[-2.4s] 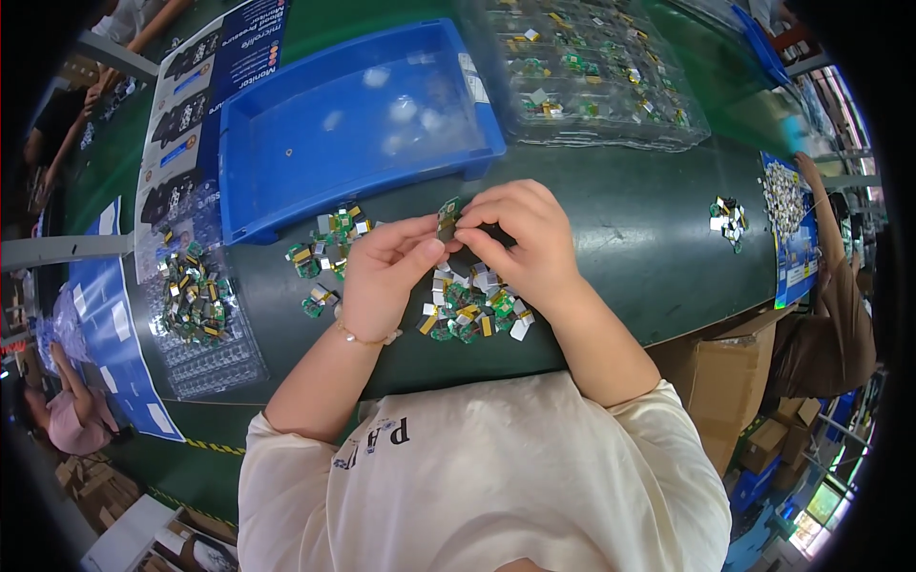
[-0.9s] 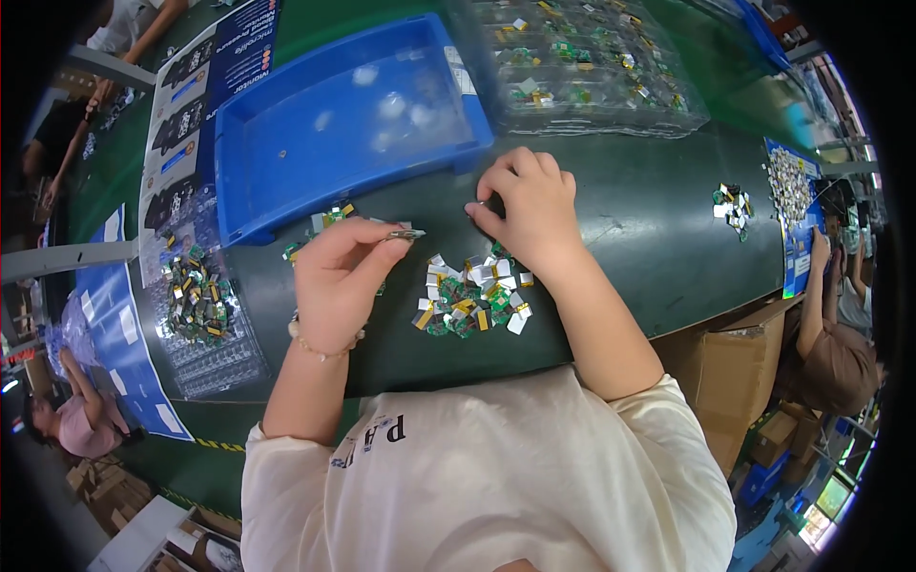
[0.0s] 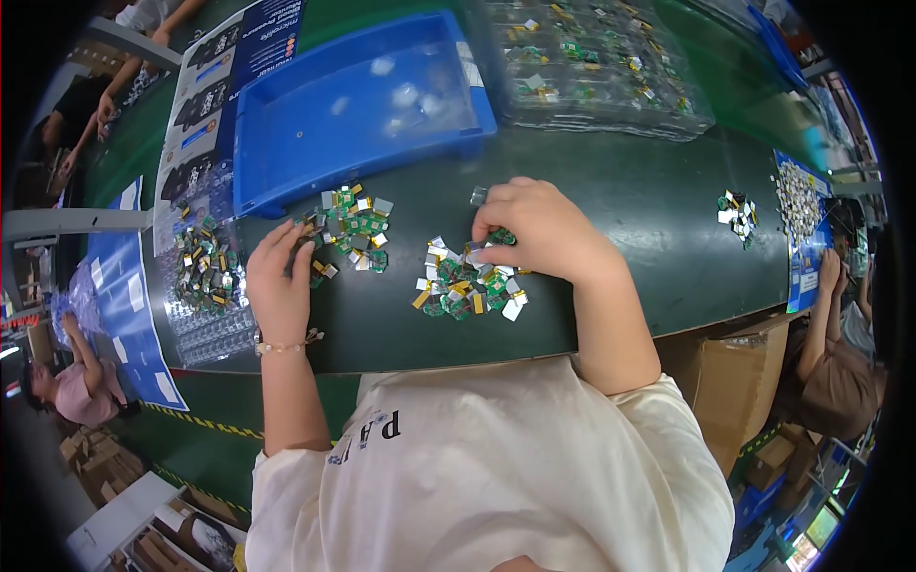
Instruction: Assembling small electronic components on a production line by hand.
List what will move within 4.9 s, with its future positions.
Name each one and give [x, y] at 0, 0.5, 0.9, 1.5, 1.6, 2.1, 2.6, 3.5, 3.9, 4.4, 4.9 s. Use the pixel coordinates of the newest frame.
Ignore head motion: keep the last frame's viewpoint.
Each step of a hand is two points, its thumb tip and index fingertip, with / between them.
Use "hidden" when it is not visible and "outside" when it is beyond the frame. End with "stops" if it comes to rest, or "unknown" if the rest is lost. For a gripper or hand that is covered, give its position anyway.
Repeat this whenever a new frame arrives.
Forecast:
small green circuit board with display: hidden [496, 233] [473, 177] [440, 194] [445, 196] [447, 191] [452, 188] [440, 179] [456, 186] [448, 206] [452, 191]
left hand: [305, 246]/[298, 233] [425, 234]/[432, 226] [445, 204]/[460, 212] [423, 198]/[445, 195] [424, 200]/[447, 198] [429, 199]/[450, 186] [435, 206]/[448, 190] [420, 194]/[436, 179] [429, 197]/[446, 186] [406, 193]/[431, 196] [411, 186]/[438, 182]
right hand: [489, 252]/[491, 236] [491, 250]/[493, 233] [482, 186]/[486, 170] [457, 220]/[451, 205] [469, 211]/[459, 202] [453, 217]/[451, 191] [459, 211]/[463, 188] [460, 204]/[468, 196] [494, 147]/[482, 114] [469, 205]/[453, 194] [468, 195]/[464, 193]

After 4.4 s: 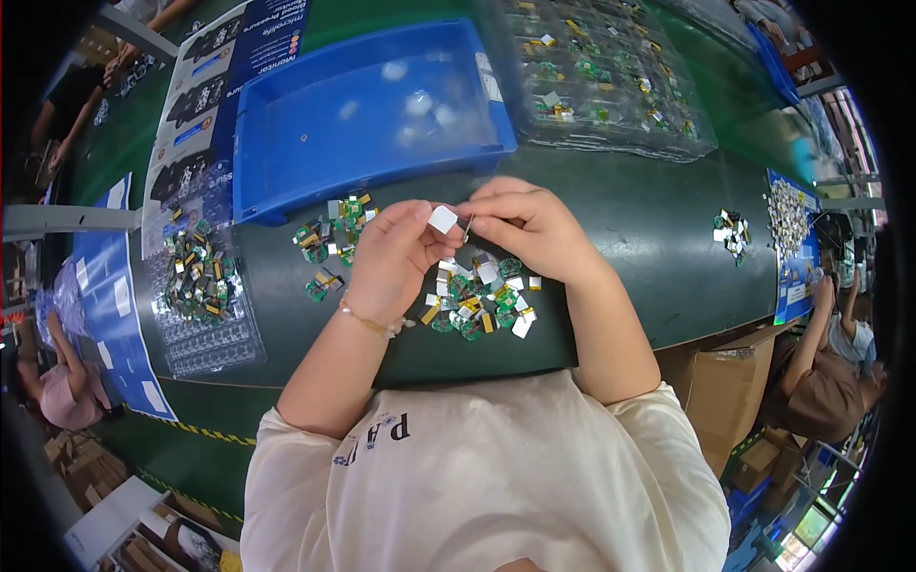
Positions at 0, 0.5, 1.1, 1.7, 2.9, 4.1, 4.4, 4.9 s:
small green circuit board with display: [461, 223] [464, 207] [477, 221] [474, 221] [464, 217] [456, 199] [452, 195] [460, 201]
left hand: [418, 208]/[444, 212] [423, 200]/[449, 197] [448, 223]/[464, 216] [441, 219]/[461, 214] [436, 213]/[453, 210] [434, 215]/[452, 210] [430, 213]/[443, 196] [446, 223]/[453, 207]
right hand: [481, 223]/[466, 210] [481, 212]/[475, 209] [477, 236]/[480, 229] [476, 233]/[490, 227] [465, 227]/[495, 228] [470, 217]/[479, 189] [473, 211]/[481, 202] [479, 211]/[489, 204]

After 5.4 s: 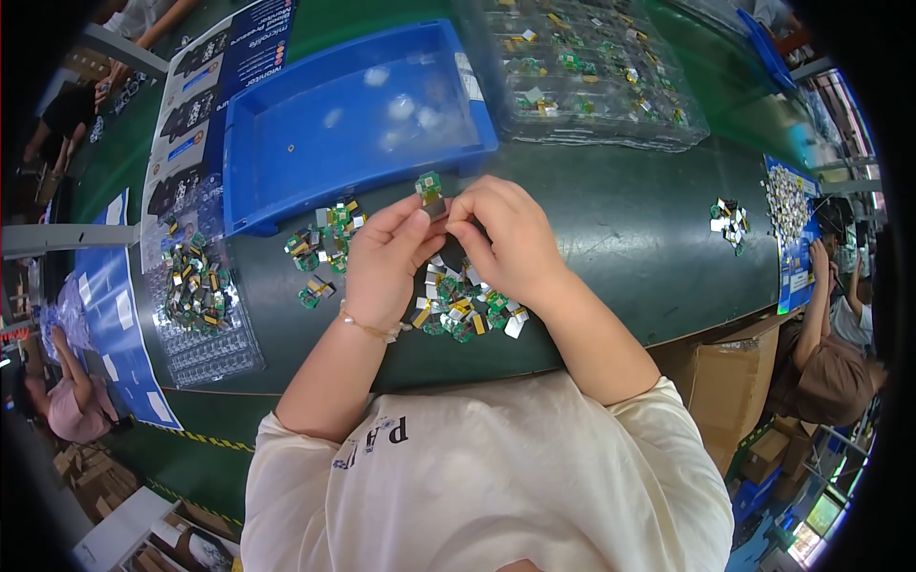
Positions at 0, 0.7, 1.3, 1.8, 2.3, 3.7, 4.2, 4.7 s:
small green circuit board with display: [431, 194] [431, 198] [438, 202] [418, 194] [387, 242] hidden hidden hidden
small green circuit board with display: hidden hidden hidden hidden hidden [440, 268] [447, 220] [452, 207]
left hand: [416, 214]/[425, 194] [413, 221]/[432, 200] [425, 226]/[436, 205] [410, 211]/[420, 203] [360, 252]/[362, 235] [431, 280]/[427, 275] [439, 250]/[462, 242] [443, 214]/[458, 207]
right hand: [458, 222]/[467, 217] [460, 226]/[451, 208] [457, 230]/[459, 219] [484, 210]/[491, 203] [488, 201]/[494, 181] [454, 279]/[462, 266] [466, 229]/[480, 228] [461, 222]/[468, 206]

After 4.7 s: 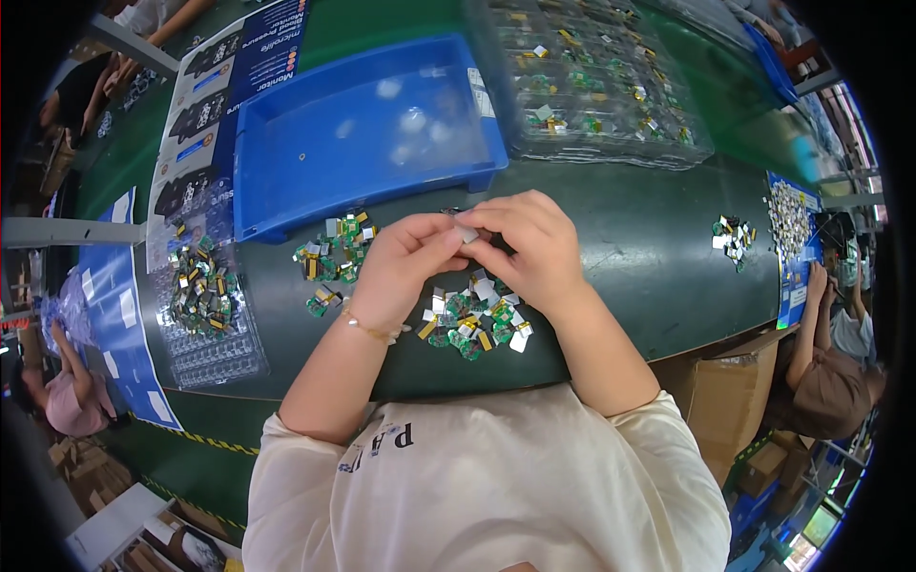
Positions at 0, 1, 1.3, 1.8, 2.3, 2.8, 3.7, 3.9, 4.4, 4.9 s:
small green circuit board with display: [461, 223] [442, 211] [449, 222] [453, 226] [464, 218] [468, 216] [480, 236] [477, 231] [473, 223] [471, 226]
left hand: [452, 230]/[467, 223] [429, 225]/[445, 209] [451, 242]/[465, 216] [475, 254]/[473, 216] [453, 233]/[460, 211] [444, 227]/[453, 209] [448, 236]/[462, 227] [444, 237]/[466, 230] [440, 226]/[462, 220] [440, 224]/[461, 219]
right hand: [470, 238]/[477, 223] [491, 181]/[496, 158] [496, 195]/[496, 161] [484, 236]/[473, 222] [486, 223]/[478, 214] [481, 221]/[482, 217] [477, 244]/[483, 238] [477, 239]/[478, 239] [471, 233]/[479, 231] [470, 235]/[482, 233]

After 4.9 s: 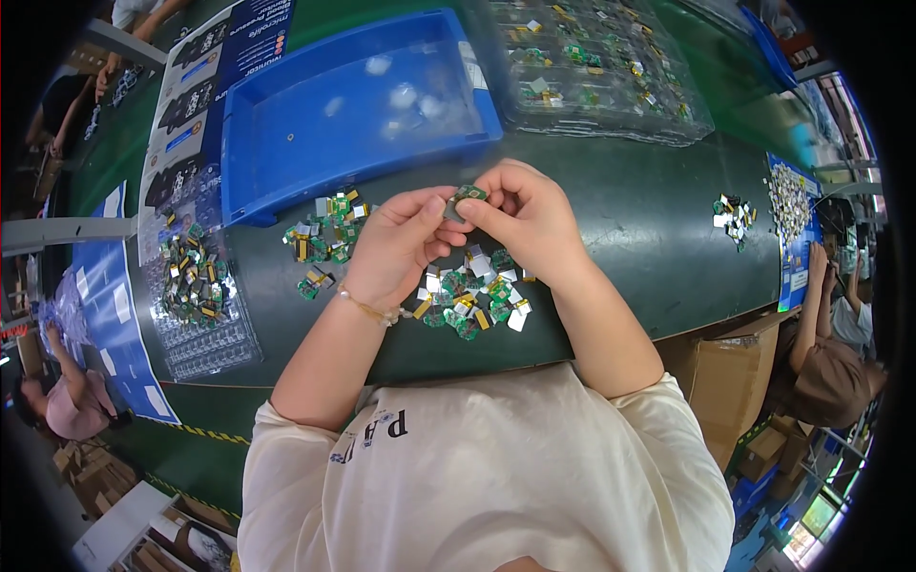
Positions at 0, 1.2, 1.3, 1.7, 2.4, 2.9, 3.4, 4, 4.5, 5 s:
small green circuit board with display: [465, 200] [469, 209] [473, 220] [459, 202] [453, 187] [458, 191] [431, 174] [427, 174] [375, 179] [306, 231]
left hand: [433, 199]/[455, 193] [444, 210]/[442, 164] [448, 213]/[453, 170] [432, 204]/[443, 169] [435, 205]/[443, 189] [447, 208]/[447, 186] [411, 188]/[428, 174] [400, 185]/[421, 174] [373, 191]/[373, 185] [305, 247]/[296, 225]
right hand: [464, 209]/[476, 207] [449, 232]/[459, 223] [456, 238]/[464, 224] [470, 199]/[468, 190] [473, 197]/[479, 189] [475, 197]/[477, 194] [488, 193]/[492, 190] [498, 199]/[512, 183] [478, 204]/[490, 182] [437, 284]/[444, 262]

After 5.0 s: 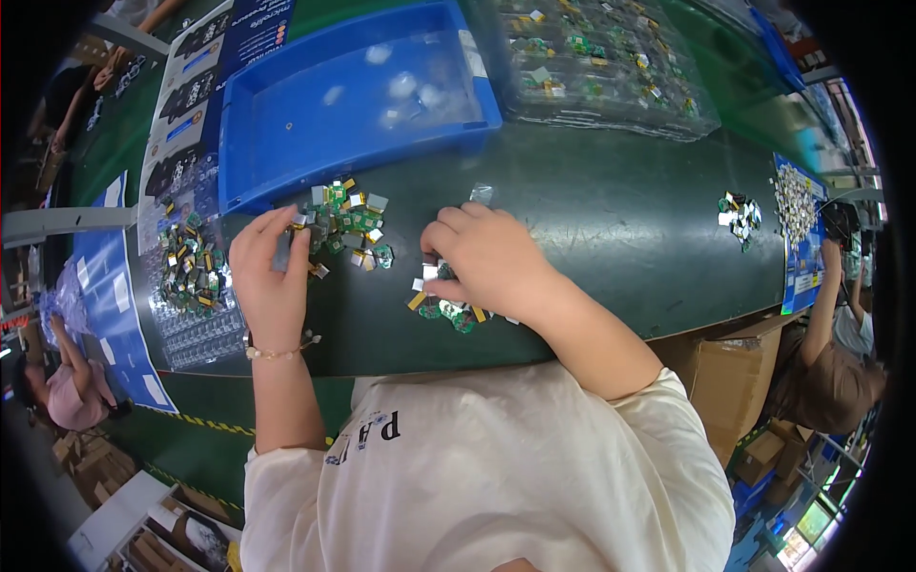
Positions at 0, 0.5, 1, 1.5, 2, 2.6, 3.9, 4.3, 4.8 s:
small green circuit board with display: [435, 272] [435, 242] [456, 212] [444, 181] [450, 182] [448, 188] [453, 218] [457, 207] [460, 203]
left hand: [301, 237]/[292, 214] [434, 271]/[434, 252] [431, 219]/[428, 207] [428, 185]/[431, 186] [424, 188]/[490, 226] [433, 201]/[443, 194] [420, 206]/[446, 212] [420, 197]/[439, 211] [421, 198]/[431, 199]
right hand: [434, 276]/[441, 253] [441, 243]/[427, 226] [486, 192]/[478, 182] [467, 203]/[478, 182] [469, 186]/[467, 183] [459, 195]/[456, 188] [472, 206]/[437, 185] [464, 222]/[438, 190] [476, 211]/[469, 198]

